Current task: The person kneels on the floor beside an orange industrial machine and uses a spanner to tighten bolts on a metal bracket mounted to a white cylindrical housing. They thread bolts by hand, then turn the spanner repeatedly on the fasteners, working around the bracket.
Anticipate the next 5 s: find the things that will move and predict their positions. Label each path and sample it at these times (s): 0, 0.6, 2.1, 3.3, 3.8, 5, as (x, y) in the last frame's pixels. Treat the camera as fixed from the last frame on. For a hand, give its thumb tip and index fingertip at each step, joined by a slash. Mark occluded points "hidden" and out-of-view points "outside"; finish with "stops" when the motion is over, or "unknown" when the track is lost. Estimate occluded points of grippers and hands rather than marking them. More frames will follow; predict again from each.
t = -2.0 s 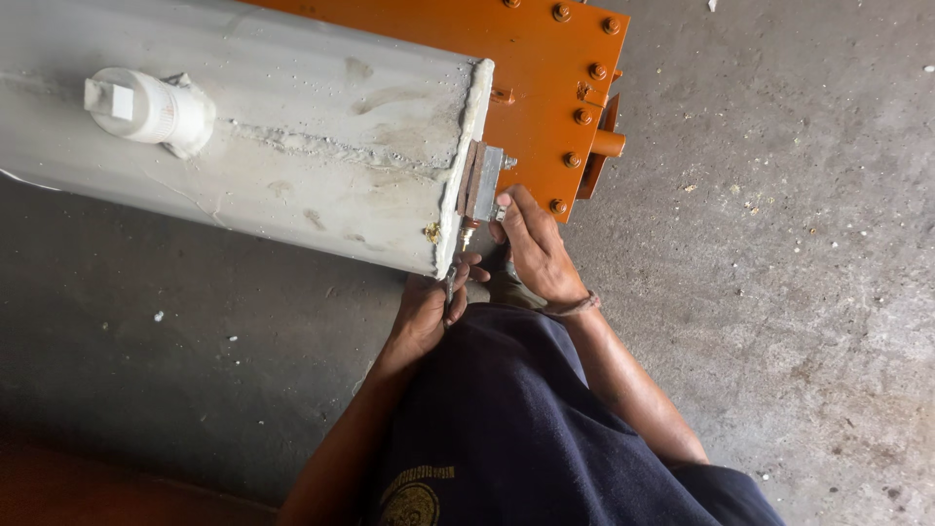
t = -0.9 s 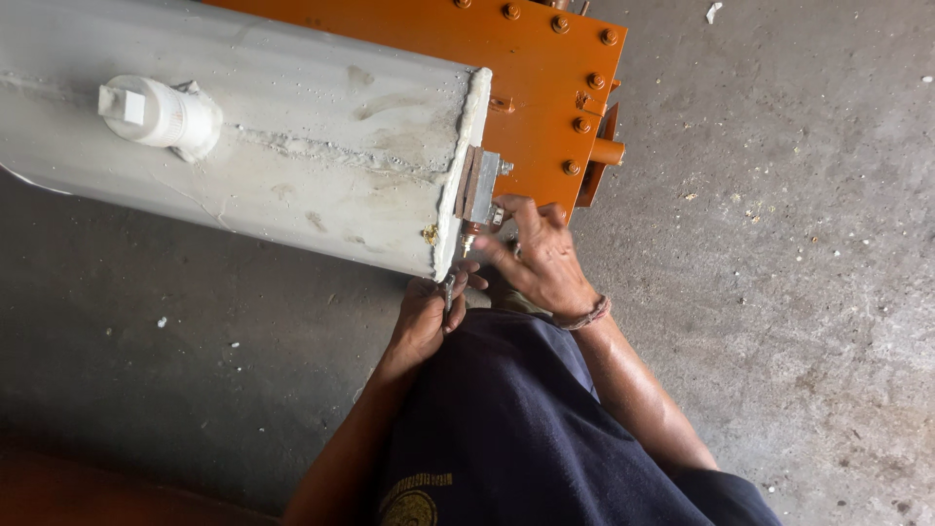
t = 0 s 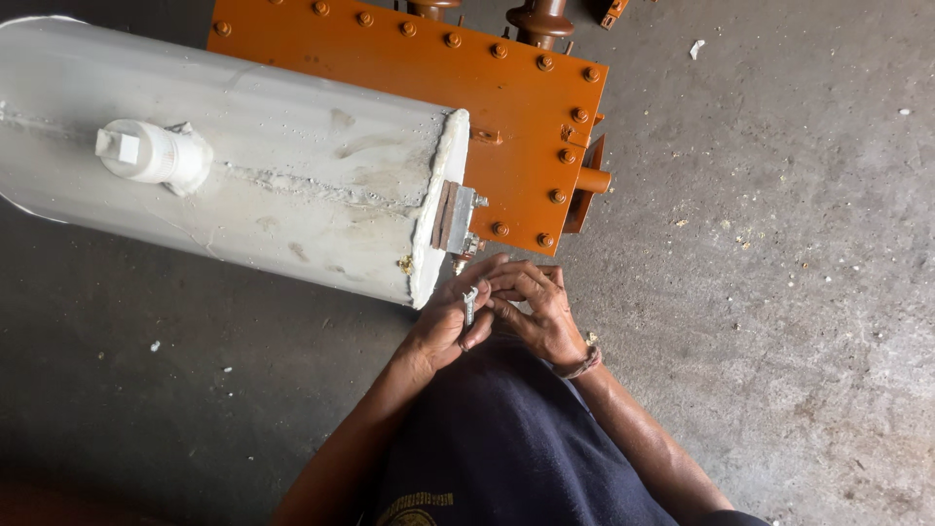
small steel spanner: (469, 308) (439, 317) (430, 297) (425, 291) (430, 286) (424, 284)
small steel nut: (479, 200) (468, 207) (456, 191) (450, 189) (455, 185) (460, 177)
left hand: (482, 282)/(503, 260) (442, 286)/(467, 287) (438, 273)/(457, 279) (431, 269)/(451, 276) (436, 265)/(453, 272) (418, 256)/(441, 261)
right hand: (487, 309)/(488, 289) (475, 232)/(483, 216) (478, 180)/(460, 211) (448, 194)/(460, 185) (489, 161)/(471, 205) (469, 180)/(469, 203)

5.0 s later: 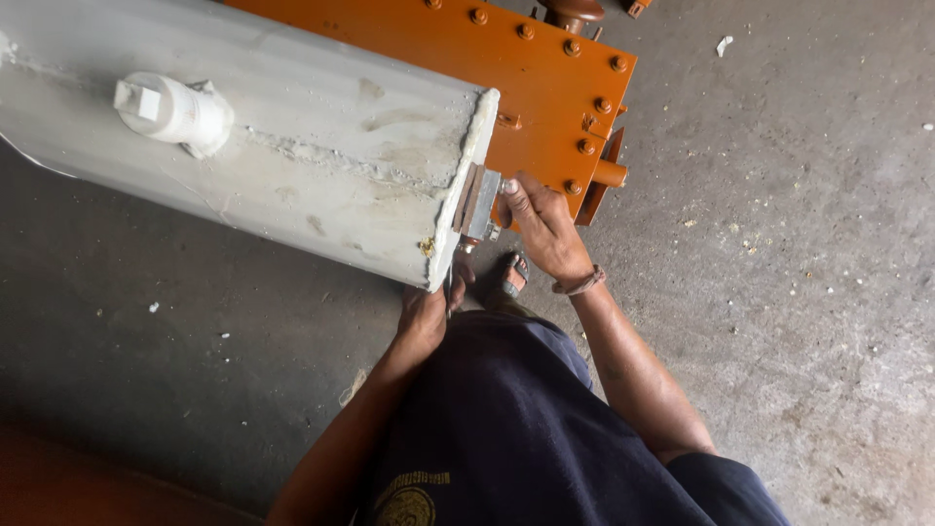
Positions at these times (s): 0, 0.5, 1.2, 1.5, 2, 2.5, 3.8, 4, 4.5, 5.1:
small steel spanner: (449, 283) (499, 264) (535, 249) (535, 231) (532, 212) (524, 219) (510, 246) (509, 245) (508, 248) (500, 254)
left hand: (445, 256)/(466, 262) (492, 258)/(493, 246) (502, 255)/(511, 242) (502, 245)/(514, 235) (504, 241)/(514, 229) (499, 246)/(508, 238) (498, 248)/(508, 239) (502, 254)/(517, 236) (502, 253)/(528, 245) (488, 258)/(515, 256)
right hand: (511, 188)/(506, 209) (510, 280)/(496, 277) (531, 260)/(538, 253) (540, 237)/(548, 229) (532, 215)/(540, 203) (518, 223)/(524, 219) (519, 246)/(510, 262) (518, 246)/(510, 265) (513, 242)/(507, 275) (512, 264)/(483, 272)

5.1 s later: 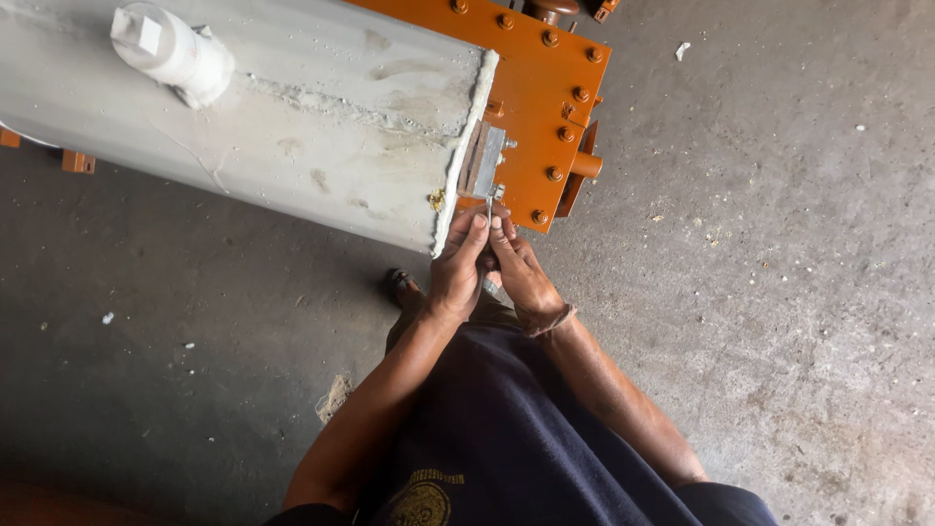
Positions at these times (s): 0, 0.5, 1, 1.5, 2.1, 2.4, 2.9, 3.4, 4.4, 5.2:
small steel spanner: (489, 216) (488, 222) (539, 224) (538, 146) (531, 124) (531, 113) (523, 127) (517, 157) (537, 209) (511, 203)
small steel nut: (510, 145) (510, 145) (510, 145) (515, 141) (512, 134) (513, 134) (507, 138) (507, 136) (498, 130) (498, 130)
left hand: (480, 216)/(506, 215) (472, 221)/(503, 221) (498, 206)/(510, 186) (505, 177)/(505, 157) (508, 163)/(504, 151) (510, 164)/(506, 152) (504, 170)/(498, 148) (499, 178)/(506, 168) (512, 193)/(511, 183) (497, 247)/(495, 233)
right hand: (500, 228)/(471, 239) (496, 238)/(473, 251) (535, 225)/(539, 234) (547, 160)/(557, 139) (537, 136)/(549, 111) (527, 137)/(537, 107) (514, 142)/(524, 127) (516, 153)/(515, 182) (548, 232)/(551, 214) (510, 198)/(499, 203)

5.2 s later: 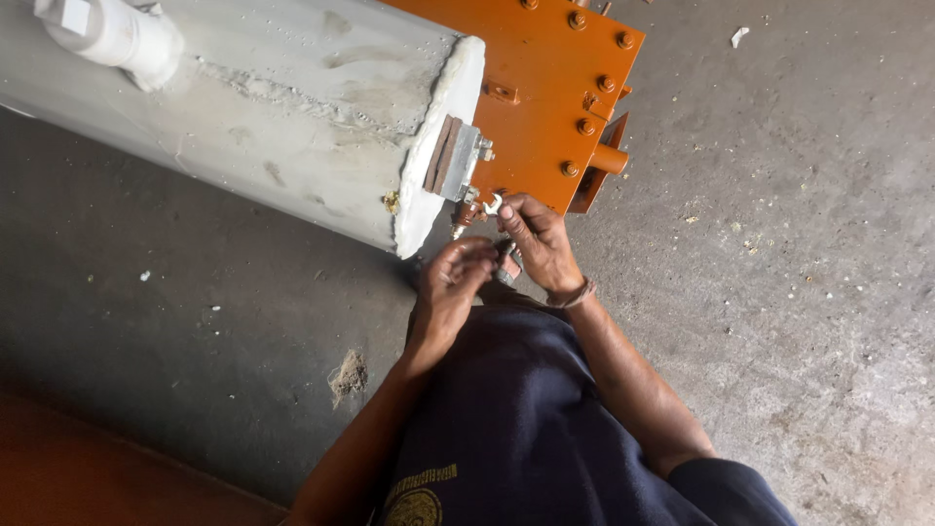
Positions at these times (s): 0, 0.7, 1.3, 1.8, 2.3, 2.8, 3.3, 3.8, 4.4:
small steel spanner: (507, 216) (500, 181) (505, 173) (517, 170) (507, 173) (522, 157) (500, 171) (497, 166) (493, 154)
left hand: (491, 259)/(491, 243) (476, 213)/(481, 196) (480, 206)/(484, 195) (483, 203)/(489, 200) (482, 197)/(500, 188) (478, 193)/(497, 181) (473, 202)/(494, 193) (474, 211)/(491, 203) (472, 211)/(489, 204)
right hand: (505, 211)/(496, 214) (485, 192)/(486, 181) (488, 192)/(492, 181) (495, 185)/(503, 176) (493, 194)/(503, 180) (502, 177)/(532, 158) (474, 181)/(506, 165) (473, 185)/(466, 163) (458, 172)/(467, 151)

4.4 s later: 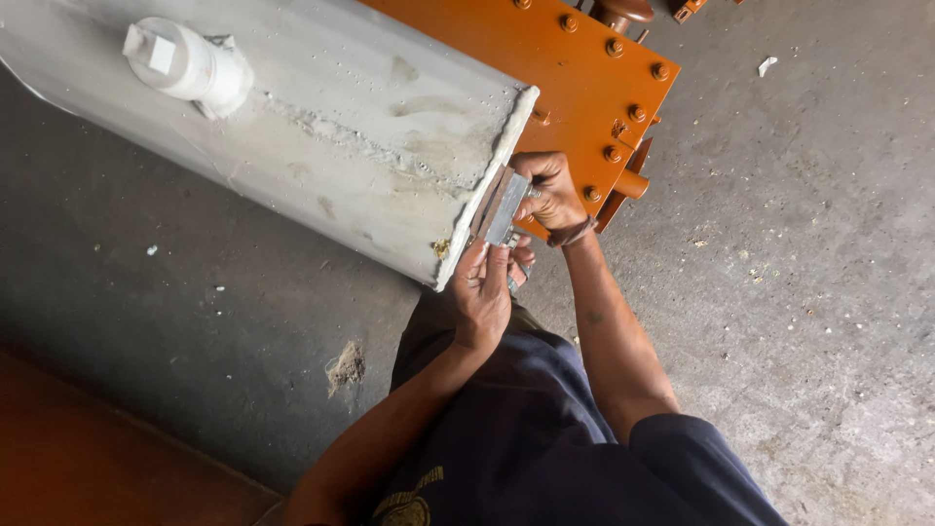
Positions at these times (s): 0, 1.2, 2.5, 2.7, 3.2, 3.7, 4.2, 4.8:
small steel spanner: (529, 196) (576, 237) (592, 275) (586, 277) (580, 285) (522, 233) (515, 237) (513, 240)
small steel nut: (513, 238) (513, 238) (513, 238) (513, 238) (513, 238) (504, 236) (492, 233) (503, 226)
left hand: (500, 246)/(517, 239) (506, 246)/(519, 227) (518, 288)/(495, 222) (515, 293)/(486, 222) (492, 256)/(500, 228) (498, 258)/(491, 226) (491, 257)/(493, 231) (509, 254)/(513, 235)
right hand: (493, 212)/(502, 189) (563, 235)/(567, 238) (588, 274)/(591, 285) (581, 278)/(586, 287) (576, 284)/(575, 292) (508, 220)/(501, 229) (507, 236)/(501, 238) (511, 239)/(504, 248)

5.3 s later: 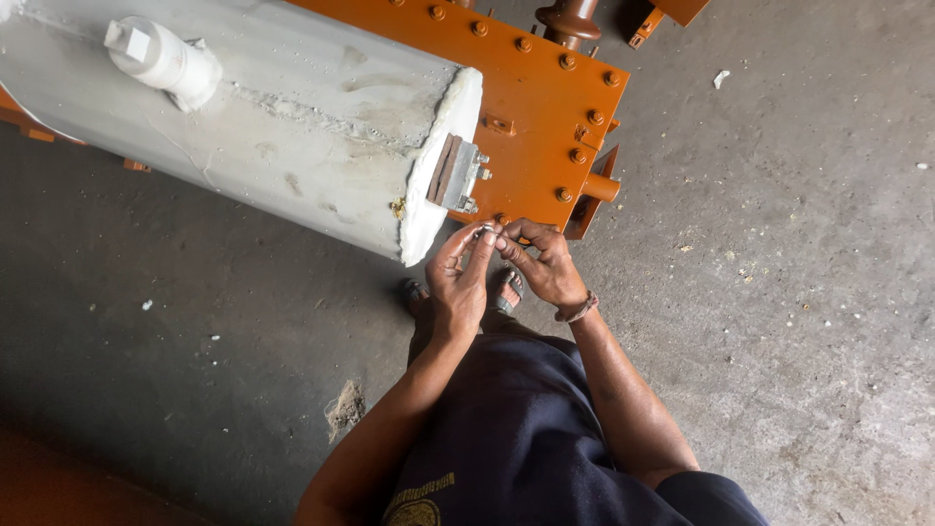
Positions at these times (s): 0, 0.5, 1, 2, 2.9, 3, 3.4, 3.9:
small steel spanner: (505, 235) (514, 237) (507, 202) (494, 198) stops
left hand: (488, 239)/(490, 225) (489, 242)/(485, 223) (478, 221)/(487, 210) (476, 222)/(482, 206) (476, 229)/(483, 213) (477, 228)/(483, 213) (476, 226)/(487, 219) (476, 226)/(482, 209)
right hand: (499, 247)/(501, 243) (517, 241)/(514, 237) (504, 210)/(512, 203) (482, 202)/(486, 196) (488, 207)/(493, 202) stops

